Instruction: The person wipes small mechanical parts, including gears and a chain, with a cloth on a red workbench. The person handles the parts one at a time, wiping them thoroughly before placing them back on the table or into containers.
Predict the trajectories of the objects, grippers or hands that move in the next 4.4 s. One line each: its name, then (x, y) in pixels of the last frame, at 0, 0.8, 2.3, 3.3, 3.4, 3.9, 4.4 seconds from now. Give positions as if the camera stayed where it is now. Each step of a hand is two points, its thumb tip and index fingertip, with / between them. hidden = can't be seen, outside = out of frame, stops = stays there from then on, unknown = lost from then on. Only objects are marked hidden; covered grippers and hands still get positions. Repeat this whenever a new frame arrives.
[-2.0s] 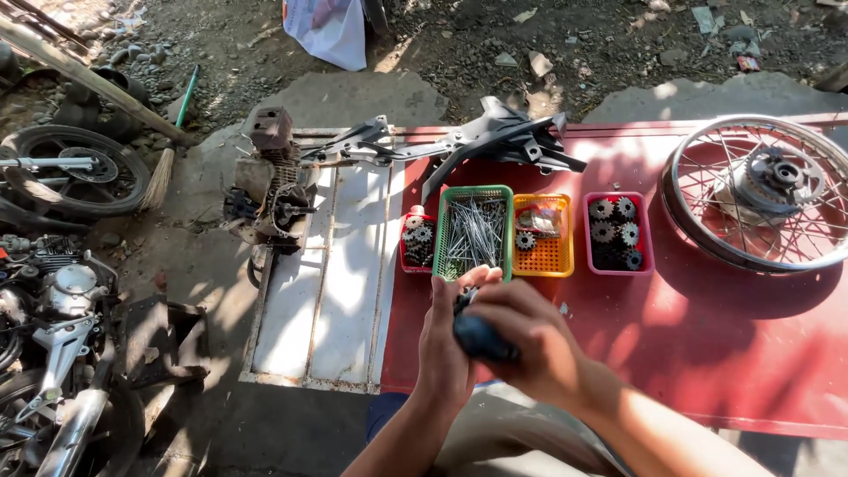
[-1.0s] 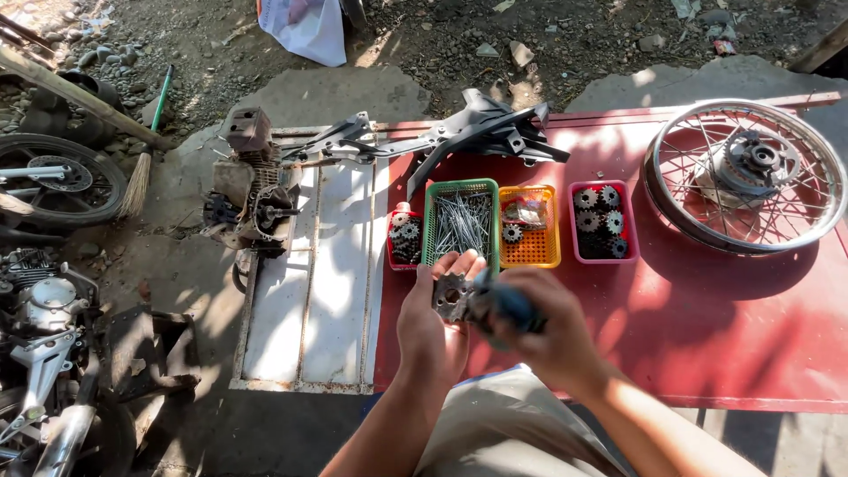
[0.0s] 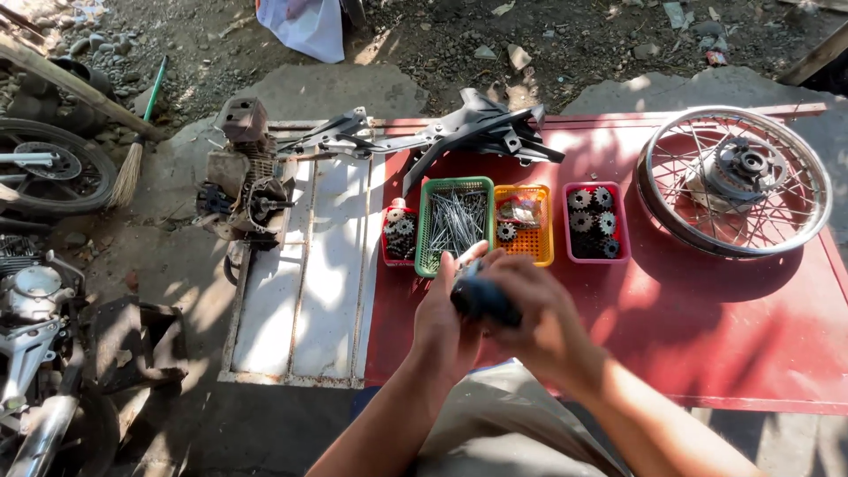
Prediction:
blue-green cloth: (485, 298) (478, 284) (483, 267) (506, 299) (515, 305) (540, 296) (535, 325)
small dark sprocket: (464, 274) (450, 289) (461, 283) (504, 280) (507, 282) (511, 297) (518, 302)
left hand: (442, 257)/(487, 245) (421, 256)/(475, 258) (454, 260)/(481, 260) (495, 269)/(533, 267) (500, 271)/(535, 266) (513, 274)/(550, 266) (520, 283)/(541, 290)
right hand: (485, 344)/(474, 286) (468, 303)/(464, 267) (481, 284)/(487, 251) (502, 321)/(497, 278) (513, 327)/(504, 283) (535, 315)/(529, 272) (523, 344)/(526, 307)

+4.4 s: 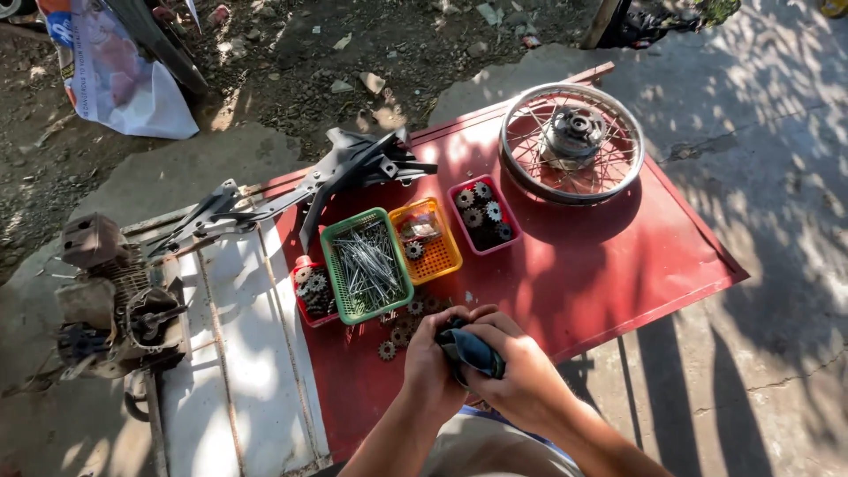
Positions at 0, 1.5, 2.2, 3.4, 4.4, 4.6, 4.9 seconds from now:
blue-green cloth: (472, 352) (486, 352) (525, 370) (474, 356) (467, 345) (446, 376) (458, 366)
small dark sprocket: (449, 334) (447, 339) (467, 350) (457, 353) (446, 357) (448, 341) (453, 332)
left hand: (444, 315)/(464, 315) (444, 313)/(458, 319) (463, 327)/(474, 330) (466, 353)/(474, 327) (440, 327)/(461, 328) (440, 317)/(466, 313) (445, 312)/(474, 301)
right hand: (469, 375)/(458, 340) (475, 369)/(473, 335) (508, 377)/(513, 347) (467, 380)/(461, 332) (456, 373)/(450, 333) (440, 399)/(435, 348) (457, 387)/(446, 339)

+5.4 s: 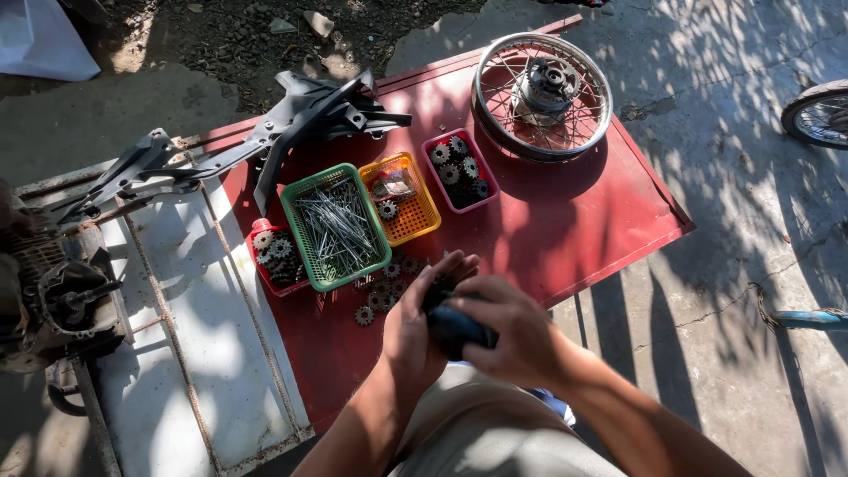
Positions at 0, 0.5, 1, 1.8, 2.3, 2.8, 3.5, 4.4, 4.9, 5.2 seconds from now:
blue-green cloth: (460, 327) (451, 306) (435, 315) (453, 289) (482, 277) (478, 286) (440, 311) (460, 301) (478, 339) (494, 347)
small dark sprocket: (439, 291) (431, 293) (420, 285) (429, 283) (436, 289) (459, 282) (414, 287) (447, 277) hidden hidden
left hand: (425, 272)/(459, 255) (417, 271)/(449, 255) (407, 255)/(448, 237) (403, 257)/(451, 244) (414, 266)/(446, 243) (438, 258)/(468, 246) (391, 262)/(437, 247) (429, 260)/(461, 240) (443, 273)/(467, 240) (431, 283)/(472, 251)
right hand: (469, 347)/(449, 305) (436, 322)/(433, 285) (432, 327)/(413, 284) (448, 307)/(433, 273) (473, 279)/(465, 254) (471, 305)/(456, 276) (440, 322)/(420, 291) (456, 315)/(453, 281) (464, 323)/(436, 292) (477, 297)/(466, 296)

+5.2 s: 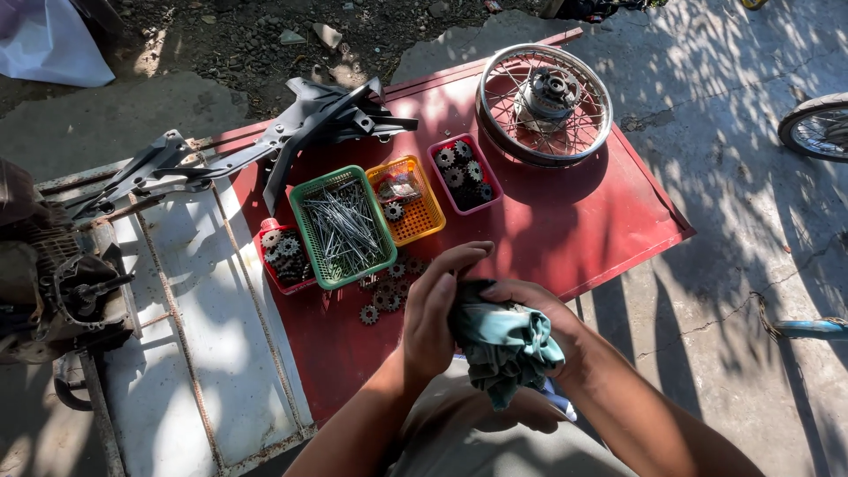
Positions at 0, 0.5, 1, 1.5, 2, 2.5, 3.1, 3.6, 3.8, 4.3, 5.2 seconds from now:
blue-green cloth: (505, 344) (477, 309) (504, 348) (473, 297) (440, 252) (414, 230) (428, 272) (425, 291) (434, 304) (444, 309) (477, 249)
small dark sprocket: hidden hidden hidden (450, 260) (424, 217) (401, 193) (405, 205) (399, 187) stops
small metal sprocket: (428, 266) (428, 266) (428, 266) (428, 266) hidden hidden hidden hidden hidden (418, 320) hidden
left hand: (447, 274)/(486, 246) (448, 262)/(477, 238) (463, 271)/(499, 254) (437, 264)/(440, 251) (417, 234)/(413, 235) (398, 214)/(389, 212) (410, 223)/(406, 222) (407, 224)/(411, 219) (405, 278)/(405, 277) (409, 314)/(423, 308) (440, 225)/(457, 215)
right hand: (488, 294)/(478, 294) (468, 332)/(452, 288) (488, 300)/(475, 295) (461, 278)/(458, 275) (434, 225)/(433, 235) (406, 201)/(416, 210) (425, 258)/(427, 252) (425, 292)/(428, 276) (429, 292)/(432, 286) (444, 301)/(438, 297) (474, 238)/(452, 219)

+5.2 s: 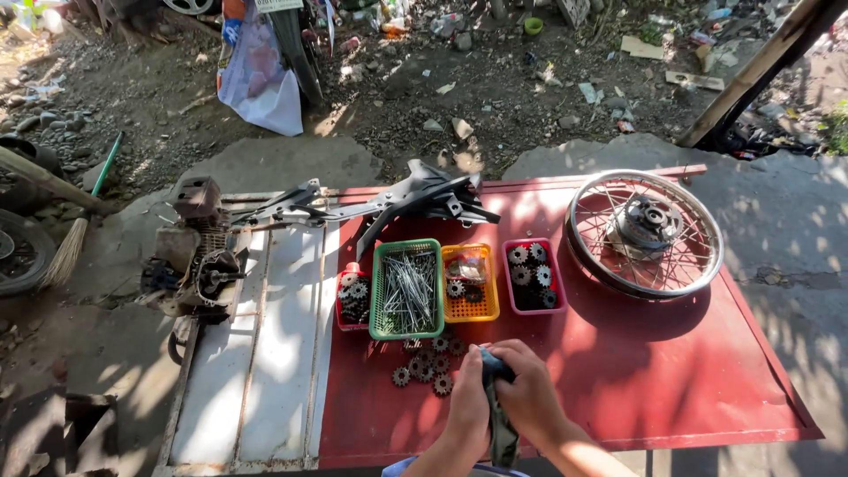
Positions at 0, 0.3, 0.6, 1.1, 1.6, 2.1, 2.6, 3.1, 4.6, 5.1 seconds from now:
blue-green cloth: (497, 395) (491, 391) (488, 388) (483, 398) (471, 392) (462, 406) (476, 406) (472, 399) (466, 410) (464, 408)
left hand: (472, 355)/(496, 349) (462, 338)/(494, 338) (463, 335)/(491, 332) (447, 325)/(482, 326) (432, 332)/(477, 327) (417, 331)/(467, 321) (423, 334)/(472, 325) (437, 328)/(476, 320) stops
right hand: (497, 382)/(482, 355) (492, 376)/(478, 352) (488, 374)/(475, 350) (485, 380)/(471, 351) (472, 383)/(459, 351) (448, 392)/(442, 363) (468, 375)/(461, 356) (462, 359)/(459, 343) (455, 380)/(451, 362) (453, 381)/(448, 360)

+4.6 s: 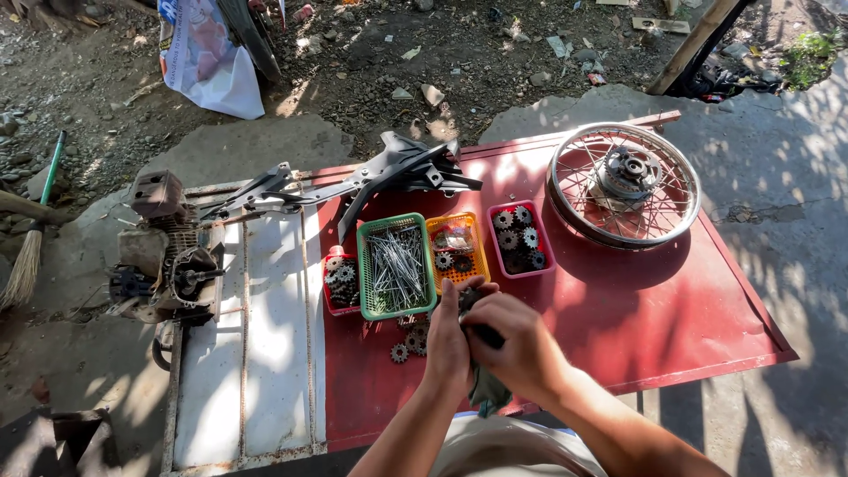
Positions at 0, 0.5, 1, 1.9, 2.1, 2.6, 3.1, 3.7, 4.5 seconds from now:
small metal sprocket: (469, 299) (465, 302) (467, 306) (474, 319) (470, 318) (459, 316) (456, 314) (465, 307) (467, 307)
left hand: (443, 287)/(483, 282) (442, 287)/(485, 283) (441, 293)/(486, 284) (464, 310)/(481, 303) (454, 307)/(474, 299) (439, 321)/(472, 295) (419, 295)/(469, 294) (454, 293)/(458, 274) (445, 291)/(480, 283)
right hand: (472, 338)/(466, 321) (470, 339)/(463, 319) (481, 325)/(476, 298) (483, 334)/(474, 319) (489, 325)/(481, 320) (473, 344)/(458, 319) (480, 347)/(463, 326) (491, 325)/(480, 307) (474, 331)/(467, 311)

